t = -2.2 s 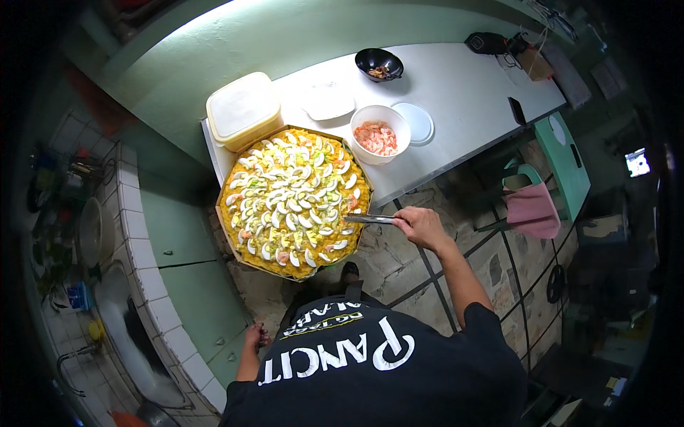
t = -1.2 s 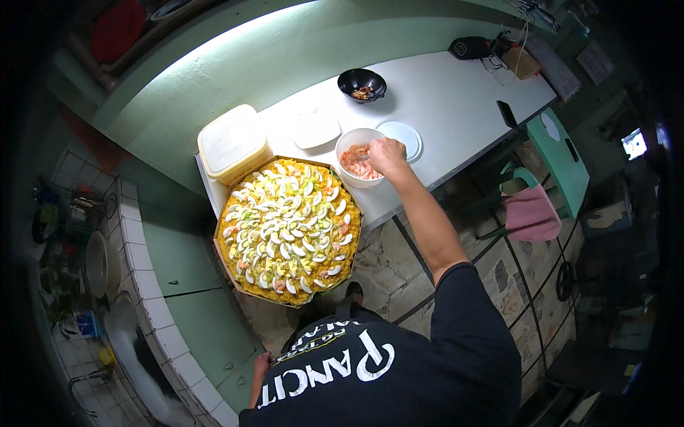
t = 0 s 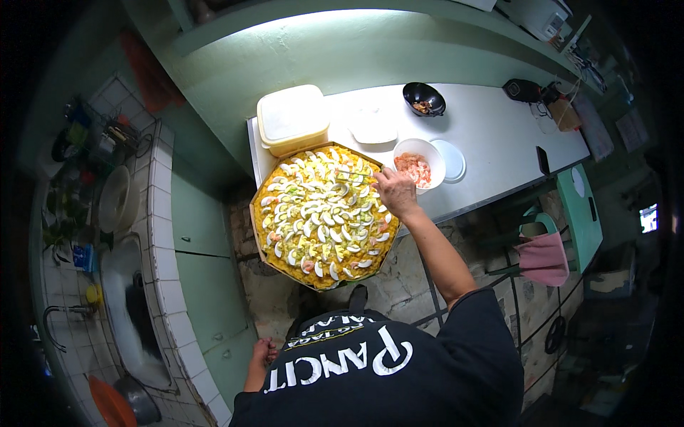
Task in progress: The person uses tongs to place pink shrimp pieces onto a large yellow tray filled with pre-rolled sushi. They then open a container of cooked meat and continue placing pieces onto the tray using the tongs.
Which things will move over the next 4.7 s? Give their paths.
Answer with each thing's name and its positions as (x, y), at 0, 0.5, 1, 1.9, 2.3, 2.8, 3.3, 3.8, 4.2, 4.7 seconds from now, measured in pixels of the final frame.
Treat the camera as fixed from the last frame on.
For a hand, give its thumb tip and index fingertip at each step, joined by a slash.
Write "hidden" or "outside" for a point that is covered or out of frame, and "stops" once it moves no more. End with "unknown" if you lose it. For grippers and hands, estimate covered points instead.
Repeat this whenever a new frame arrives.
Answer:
metal tongs: (359, 174) (429, 159) (428, 169) (333, 179) (356, 154) (334, 180) (335, 176) (430, 161) (432, 159) (317, 202)
right hand: (374, 185)/(377, 177) (445, 163)/(448, 161) (438, 178)/(440, 178) (351, 180)/(354, 179) (381, 161)/(381, 162) (349, 184)/(354, 184) (351, 179)/(356, 176) (446, 165)/(450, 168) (448, 165)/(449, 169) (340, 203)/(345, 205)

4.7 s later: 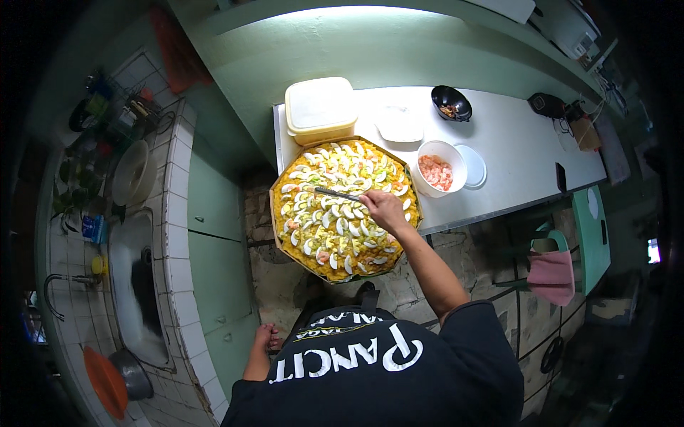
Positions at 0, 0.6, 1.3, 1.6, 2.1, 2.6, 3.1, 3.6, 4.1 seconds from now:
metal tongs: (339, 194) (454, 158) (446, 163) (434, 168) (367, 209) (388, 185) (452, 163) (452, 175) (461, 169)
right hand: (361, 198)/(366, 200) (469, 167)/(470, 171) (454, 166)/(457, 168) (445, 171)/(448, 174) (394, 214)/(397, 215) (415, 197)/(412, 199) (461, 169)/(465, 171) (469, 183)/(471, 185) (474, 176)/(476, 180)

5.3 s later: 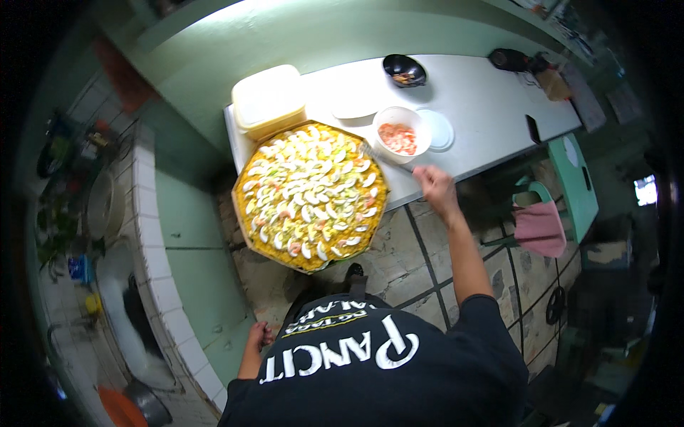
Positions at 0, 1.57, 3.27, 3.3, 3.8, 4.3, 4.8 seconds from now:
metal tongs: (393, 162) (404, 131) (369, 204) (370, 203) (426, 136) (427, 130) (368, 179)
right hand: (418, 173)/(417, 175) (420, 134)/(421, 136) (394, 215)/(394, 209) (396, 214)/(396, 209) (443, 138)/(443, 140) (445, 131)/(450, 134) (394, 182)/(393, 180)

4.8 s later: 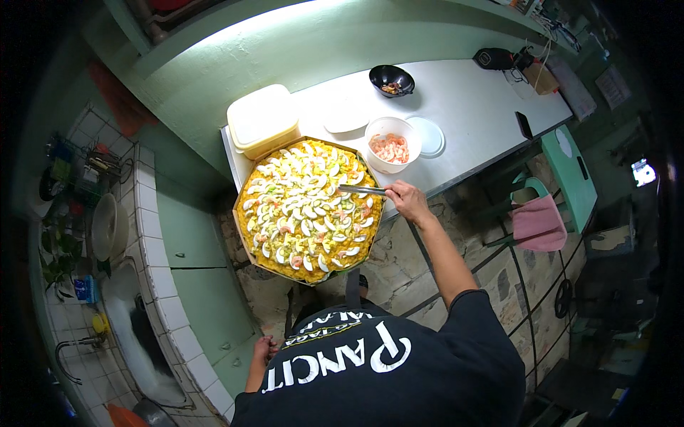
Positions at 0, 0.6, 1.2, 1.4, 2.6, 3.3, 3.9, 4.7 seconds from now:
metal tongs: (363, 190) (412, 139) (409, 138) (382, 158) (414, 145) (335, 223) (407, 149) (410, 149)
right hand: (389, 191)/(388, 189) (424, 142)/(428, 143) (423, 140)/(425, 142) (400, 159)/(403, 163) (431, 144)/(433, 145) (360, 227)/(356, 217) (422, 147)/(429, 149) (427, 146)/(426, 147)

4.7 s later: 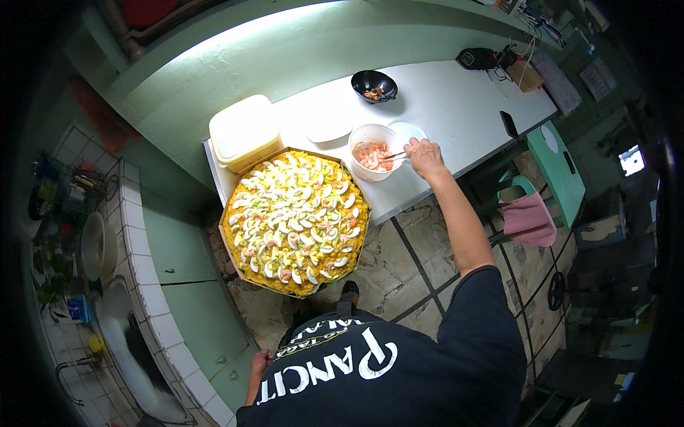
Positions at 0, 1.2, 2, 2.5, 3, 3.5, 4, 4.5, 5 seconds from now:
metal tongs: (394, 156) (305, 212) (393, 149) (374, 143) (302, 198) (386, 143) (370, 144) (370, 172) (319, 212)
left hand: (266, 349)/(270, 349) (270, 342)/(273, 341) (247, 329)/(251, 327) (267, 324)/(269, 321) (280, 343)/(280, 342) (272, 342)/(276, 343) (268, 343)/(273, 342) (271, 344)/(273, 344) (269, 339)/(272, 337)
right hand: (412, 152)/(410, 153) (330, 210)/(331, 211) (409, 158)/(413, 161) (389, 142)/(392, 144) (321, 195)/(320, 189) (403, 143)/(406, 145) (384, 148)/(383, 144) (395, 175)/(396, 173) (342, 211)/(349, 217)

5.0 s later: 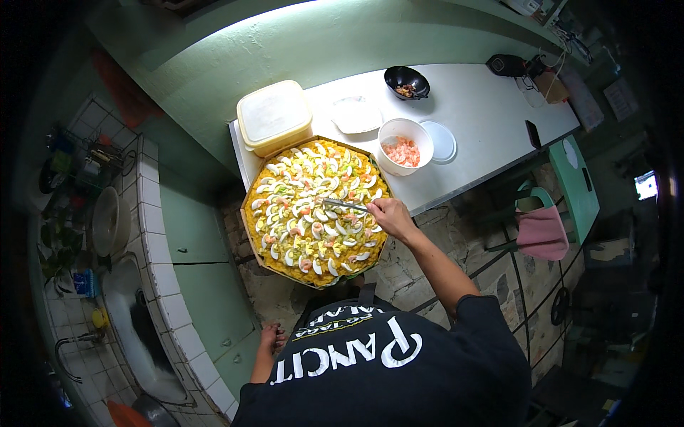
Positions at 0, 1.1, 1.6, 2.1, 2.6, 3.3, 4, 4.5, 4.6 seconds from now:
metal tongs: (346, 204) (404, 142) (413, 139) (397, 138) (355, 213) (346, 196) (341, 201) (424, 142) (426, 142)
left hand: (279, 326)/(281, 324) (275, 333)/(276, 329) (274, 332)/(279, 332) (271, 333)/(274, 335) (281, 336)/(284, 335) (284, 339)/(284, 338) (282, 336)/(284, 334) (275, 335)/(280, 336) (274, 334)/(278, 336)
right hand: (369, 205)/(375, 212) (416, 145)/(415, 145) (429, 143)/(433, 144) (411, 137)/(415, 140) (384, 224)/(381, 215) (370, 200)/(373, 200) (363, 203)/(368, 202) (440, 145)/(443, 149) (438, 144)/(442, 149)

